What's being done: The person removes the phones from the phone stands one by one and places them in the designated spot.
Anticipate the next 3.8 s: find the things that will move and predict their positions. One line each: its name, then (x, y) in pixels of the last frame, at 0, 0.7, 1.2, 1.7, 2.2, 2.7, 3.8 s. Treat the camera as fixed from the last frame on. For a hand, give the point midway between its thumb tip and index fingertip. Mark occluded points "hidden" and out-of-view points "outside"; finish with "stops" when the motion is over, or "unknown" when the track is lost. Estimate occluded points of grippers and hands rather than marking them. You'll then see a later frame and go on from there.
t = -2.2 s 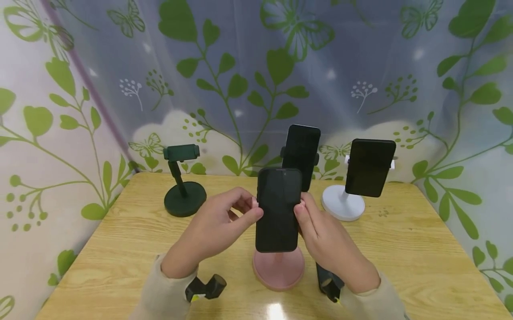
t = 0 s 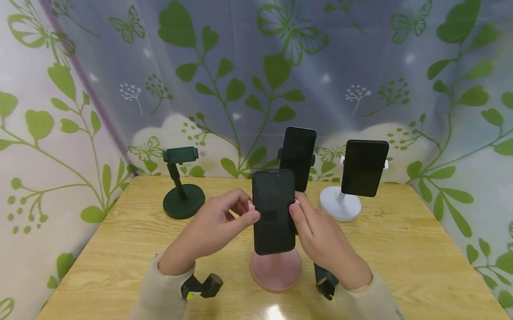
right hand: (287, 202) (265, 177) (260, 187) (264, 189) stops

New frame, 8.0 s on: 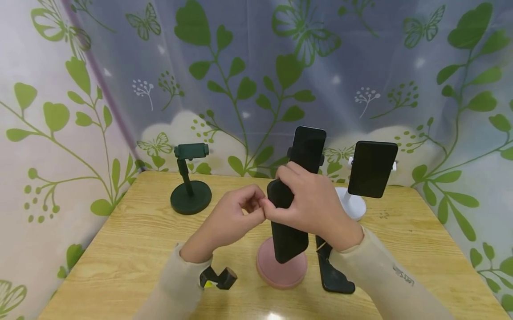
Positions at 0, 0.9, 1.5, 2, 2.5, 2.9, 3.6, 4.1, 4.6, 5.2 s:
black smartphone: (289, 220) (364, 245) (382, 261) (378, 264) (376, 264) (375, 265) (375, 254) stops
pink phone stand: (281, 262) (286, 242) stops
right hand: (275, 195) (353, 217) (366, 233) (355, 234) (354, 235) (351, 236) (325, 206) (312, 189) (304, 198) (301, 198)

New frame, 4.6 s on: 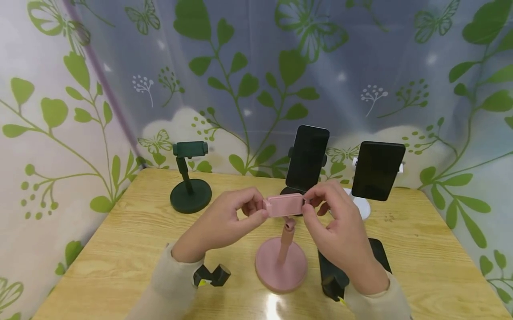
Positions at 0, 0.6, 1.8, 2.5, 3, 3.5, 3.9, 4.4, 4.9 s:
pink phone stand: (285, 244) (283, 245) (285, 244) (257, 210) (249, 192) (245, 188) (245, 182) (250, 175) (250, 175)
left hand: (266, 211) (268, 212) (272, 211) (253, 184) (240, 171) (228, 157) (222, 149) (240, 178) (278, 151)
right hand: (303, 200) (301, 200) (300, 198) (303, 194) (303, 195) (303, 194) (307, 192) (315, 190) (327, 189)

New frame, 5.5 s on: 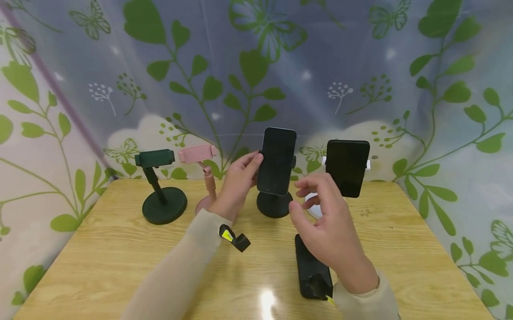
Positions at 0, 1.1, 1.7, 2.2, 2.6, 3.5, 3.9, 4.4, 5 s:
silver-edged smartphone: (277, 162) (257, 191) (246, 210) (249, 221) (248, 231) stops
black phone stand: (274, 198) (251, 238) (235, 254) (239, 260) stops
left hand: (263, 155) (240, 179) (230, 196) (230, 210) (228, 223) (230, 232) stops
right hand: (291, 193) (288, 197) (271, 221) (277, 226) (273, 230) (274, 225) (273, 226) (273, 223) (275, 190)

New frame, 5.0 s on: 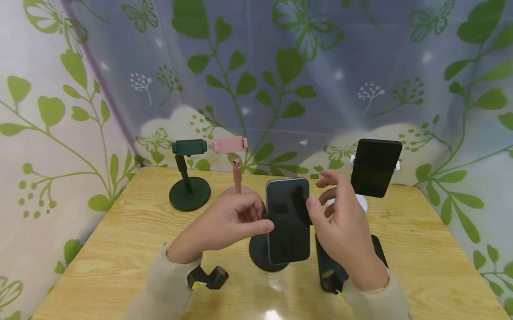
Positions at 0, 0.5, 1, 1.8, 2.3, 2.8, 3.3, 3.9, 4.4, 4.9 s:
silver-edged smartphone: (288, 220) (288, 221) (288, 224) (289, 224) (290, 224) (291, 224) (290, 228) (291, 233) stops
right hand: (309, 183) (277, 185) (275, 198) (278, 197) (279, 198) (279, 198) (279, 201) (279, 204) stops

